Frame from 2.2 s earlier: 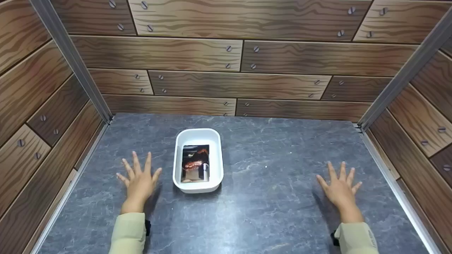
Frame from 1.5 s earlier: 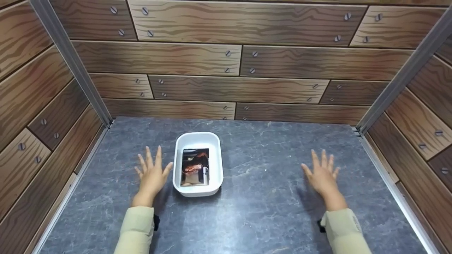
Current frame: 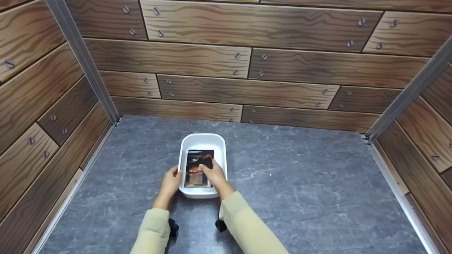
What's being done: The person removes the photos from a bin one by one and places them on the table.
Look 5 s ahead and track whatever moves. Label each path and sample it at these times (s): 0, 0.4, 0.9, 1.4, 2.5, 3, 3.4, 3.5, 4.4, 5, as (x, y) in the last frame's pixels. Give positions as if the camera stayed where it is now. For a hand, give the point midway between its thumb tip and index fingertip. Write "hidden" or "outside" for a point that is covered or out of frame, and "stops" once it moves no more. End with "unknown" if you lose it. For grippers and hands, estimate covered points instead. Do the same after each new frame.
dark photo with red and tan scene: (199, 169) (199, 168) (198, 168) (198, 168) (198, 166) (214, 145) (225, 149) (227, 151) (248, 160) (250, 161)
right hand: (213, 164) (215, 168) (214, 168) (212, 169) (215, 167) (232, 151) unknown

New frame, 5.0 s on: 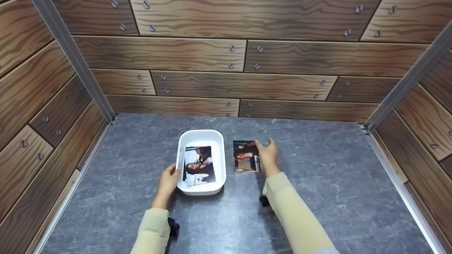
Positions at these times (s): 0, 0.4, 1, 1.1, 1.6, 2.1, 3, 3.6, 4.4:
color photo of long-haired person on white background: (200, 166) (200, 166) (199, 166) (199, 166) (199, 166) (197, 166) (196, 161) (218, 139) (281, 147)
right hand: (268, 143) (241, 135) (210, 159) (210, 160) (211, 164) (211, 166) (213, 161) (236, 144) (297, 153)

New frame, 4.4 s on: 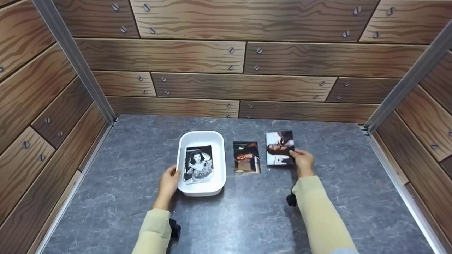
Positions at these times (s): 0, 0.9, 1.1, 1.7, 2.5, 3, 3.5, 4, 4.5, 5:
color photo of long-haired person on white background: (280, 148) (277, 156) stops
right hand: (297, 154) (294, 162) (293, 163) (295, 147) (226, 145) (212, 160) (213, 166) stops

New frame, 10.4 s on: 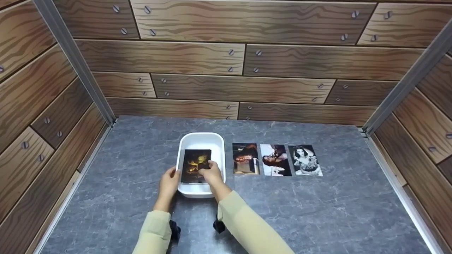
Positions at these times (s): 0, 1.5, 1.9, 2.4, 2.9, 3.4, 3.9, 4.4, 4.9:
dark photo with yellow glow: (196, 167) (285, 132) (330, 146) (338, 162) (337, 164) stops
right hand: (212, 168) (303, 145) (345, 158) (356, 170) (353, 172) (351, 175) (350, 175) (357, 169) (314, 135)

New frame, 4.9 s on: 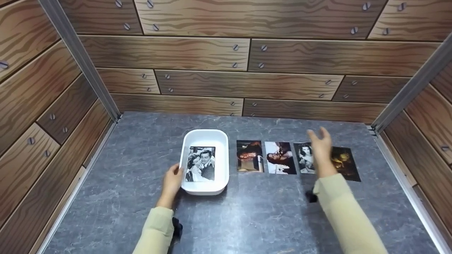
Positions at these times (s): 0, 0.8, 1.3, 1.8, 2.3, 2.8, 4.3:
black-and-white photo of a couple: (201, 164) (201, 164) (201, 164) (201, 165) (200, 165) (200, 156) (256, 201)
right hand: (320, 133) (221, 150) (217, 160) (216, 166) (217, 162) (218, 157) (273, 205)

